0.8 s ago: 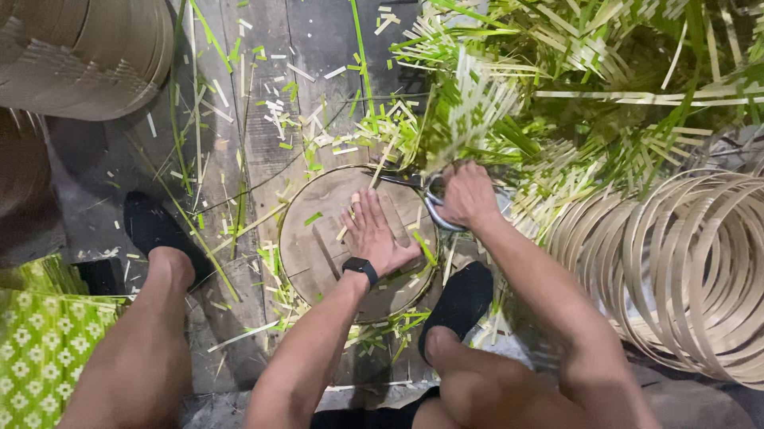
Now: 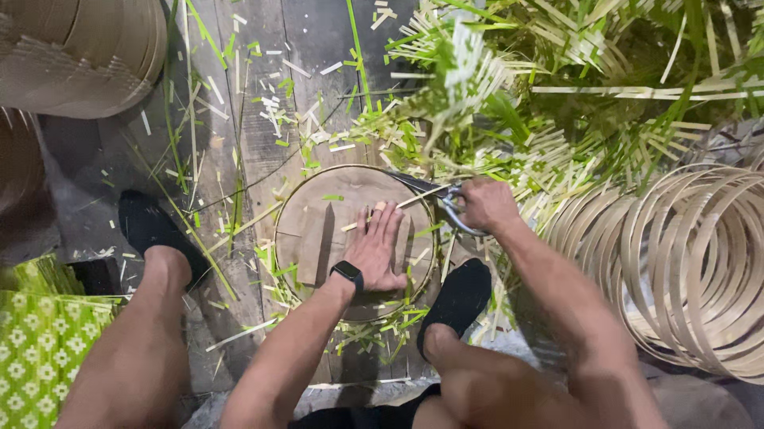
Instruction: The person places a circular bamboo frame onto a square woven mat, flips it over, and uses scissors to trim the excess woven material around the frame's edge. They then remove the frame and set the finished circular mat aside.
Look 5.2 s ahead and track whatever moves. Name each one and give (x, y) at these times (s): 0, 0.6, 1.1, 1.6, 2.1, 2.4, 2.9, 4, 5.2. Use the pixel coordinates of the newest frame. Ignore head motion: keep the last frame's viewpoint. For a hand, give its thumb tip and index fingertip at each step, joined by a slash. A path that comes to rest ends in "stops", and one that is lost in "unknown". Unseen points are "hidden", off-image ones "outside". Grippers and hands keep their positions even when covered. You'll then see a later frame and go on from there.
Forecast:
round bamboo frame with wooden disc: (355, 242) (356, 244) (360, 238) (366, 248) (366, 248) (375, 249) (373, 250) (354, 240) (356, 208)
metal scissors: (442, 198) (476, 192) (526, 209) (505, 211) (507, 224) stops
thin pale bamboo strip: (403, 204) (407, 219) (417, 217) (418, 231) hidden hidden hidden hidden hidden
left hand: (405, 279)/(393, 210) (399, 288)/(402, 223) (406, 278)/(407, 221) (406, 228)/(409, 221) (479, 165)/(493, 139) (405, 178)/(399, 171) (408, 181)/(399, 171) (277, 243)/(274, 249) (329, 264)/(329, 263)
right hand: (457, 204)/(467, 195) (472, 202)/(489, 200) (522, 206)/(531, 204) (501, 211)/(517, 215) (468, 234)/(472, 225) (438, 226)/(445, 225) (437, 227)/(444, 231) (429, 237)/(434, 240) (417, 234)/(442, 210)

